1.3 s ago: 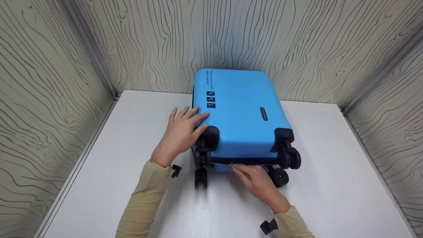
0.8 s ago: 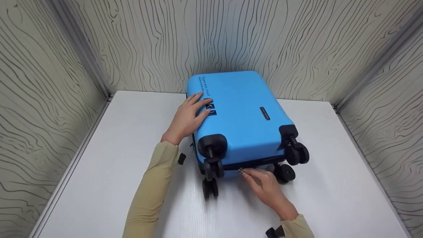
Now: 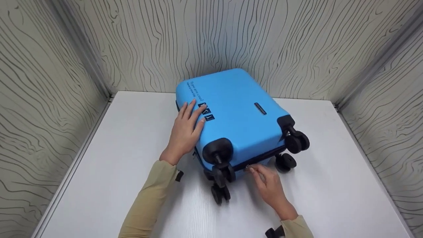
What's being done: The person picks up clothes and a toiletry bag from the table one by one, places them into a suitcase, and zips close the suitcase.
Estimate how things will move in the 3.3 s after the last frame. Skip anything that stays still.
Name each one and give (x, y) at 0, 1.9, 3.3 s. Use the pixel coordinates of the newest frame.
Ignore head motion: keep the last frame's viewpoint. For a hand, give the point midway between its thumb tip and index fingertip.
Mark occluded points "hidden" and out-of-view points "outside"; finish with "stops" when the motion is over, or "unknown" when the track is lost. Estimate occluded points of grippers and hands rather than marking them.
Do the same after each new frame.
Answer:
blue wheeled suitcase: (234, 124) (222, 107) (222, 106)
metal zipper pull: (248, 167) hidden (254, 147)
left hand: (210, 118) (239, 127) (238, 127)
right hand: (254, 175) (283, 133) (258, 156)

